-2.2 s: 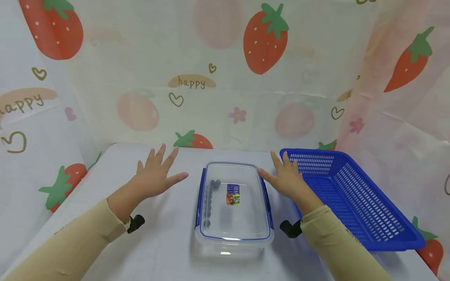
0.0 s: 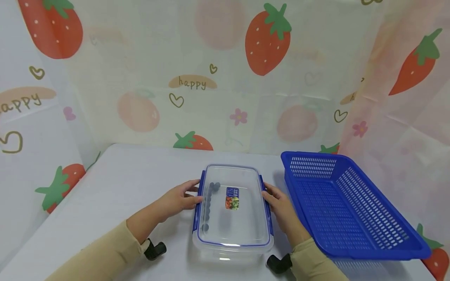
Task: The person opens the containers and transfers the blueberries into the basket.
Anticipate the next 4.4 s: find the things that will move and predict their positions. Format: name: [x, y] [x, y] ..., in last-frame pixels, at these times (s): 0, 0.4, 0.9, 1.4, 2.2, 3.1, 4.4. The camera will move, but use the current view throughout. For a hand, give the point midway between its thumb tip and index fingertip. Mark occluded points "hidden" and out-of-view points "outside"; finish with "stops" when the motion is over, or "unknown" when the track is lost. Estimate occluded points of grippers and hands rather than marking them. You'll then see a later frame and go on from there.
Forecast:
left hand: [203, 186] [202, 185] [202, 185] [200, 185] [195, 191] [199, 184] [199, 189]

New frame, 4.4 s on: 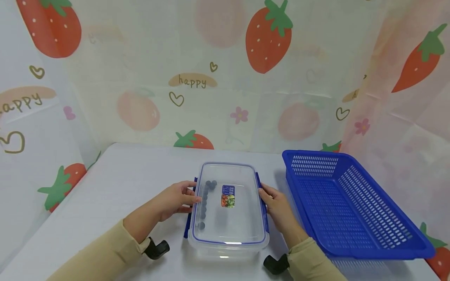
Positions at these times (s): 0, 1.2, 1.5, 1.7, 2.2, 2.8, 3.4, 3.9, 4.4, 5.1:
clear plastic lid with blue rim and label: [229, 202] [228, 201] [228, 201] [228, 201] [228, 201] [229, 200] [231, 200] [236, 197] [238, 195] [239, 194]
clear plastic container with blue latches: [229, 215] [228, 215] [228, 214] [229, 215] [229, 215] [228, 215] [231, 214] [236, 213] stops
right hand: [254, 183] [258, 187] [259, 186] [258, 189] [257, 183] [251, 189] [252, 189] [256, 184] [260, 182] [263, 181]

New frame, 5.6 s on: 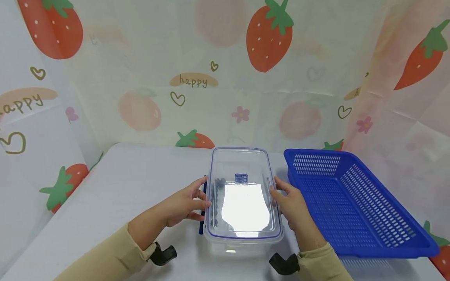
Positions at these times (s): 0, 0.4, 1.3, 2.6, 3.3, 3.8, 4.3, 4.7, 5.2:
clear plastic lid with blue rim and label: [242, 192] [238, 183] [179, 157] [124, 188] [127, 207] [128, 210] stops
left hand: [210, 186] [205, 178] [147, 159] [97, 190] [102, 204] [104, 206] [105, 208] [104, 209] [104, 195]
right hand: [268, 180] [266, 171] [211, 146] [162, 174] [163, 196] [162, 206] [162, 203] [162, 206] [162, 194]

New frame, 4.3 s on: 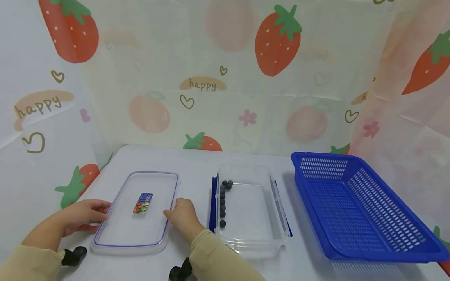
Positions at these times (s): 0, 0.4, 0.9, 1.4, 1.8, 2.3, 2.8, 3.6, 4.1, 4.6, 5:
left hand: [116, 207] [115, 207] [115, 194] [125, 179] [136, 160] [159, 152] [190, 169] [217, 192] [219, 194] [215, 194] [213, 194]
right hand: [171, 203] [171, 206] [171, 194] [160, 181] [171, 155] [207, 142] [237, 157] [244, 164] [241, 163] [232, 162] [224, 168]

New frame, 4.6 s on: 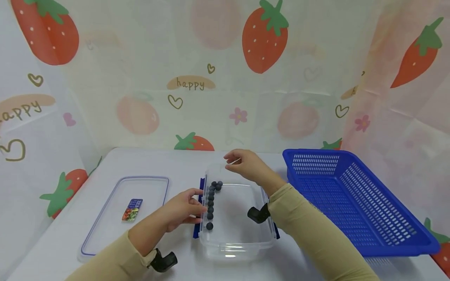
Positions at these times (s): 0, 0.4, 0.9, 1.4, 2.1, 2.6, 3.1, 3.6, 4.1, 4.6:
dark blueberry: [218, 187] [218, 187] [218, 187] [218, 187] [215, 190] [216, 194] [215, 192] [214, 186] [222, 172] [236, 159]
right hand: [222, 162] [215, 168] [214, 174] [213, 182] [216, 189] [217, 194] [215, 190] [213, 184] [221, 172] [235, 159]

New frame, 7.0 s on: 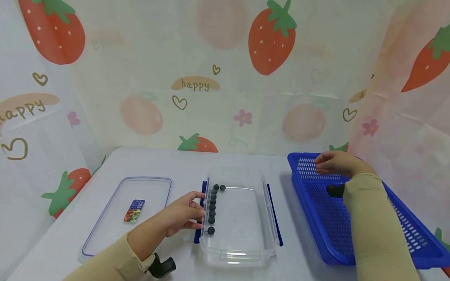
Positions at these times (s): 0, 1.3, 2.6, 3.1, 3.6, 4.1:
dark blueberry: [223, 187] [223, 187] [223, 187] [223, 192] [223, 196] [226, 197]
right hand: [307, 164] [243, 160] [220, 184] [221, 189] [222, 193] [224, 193]

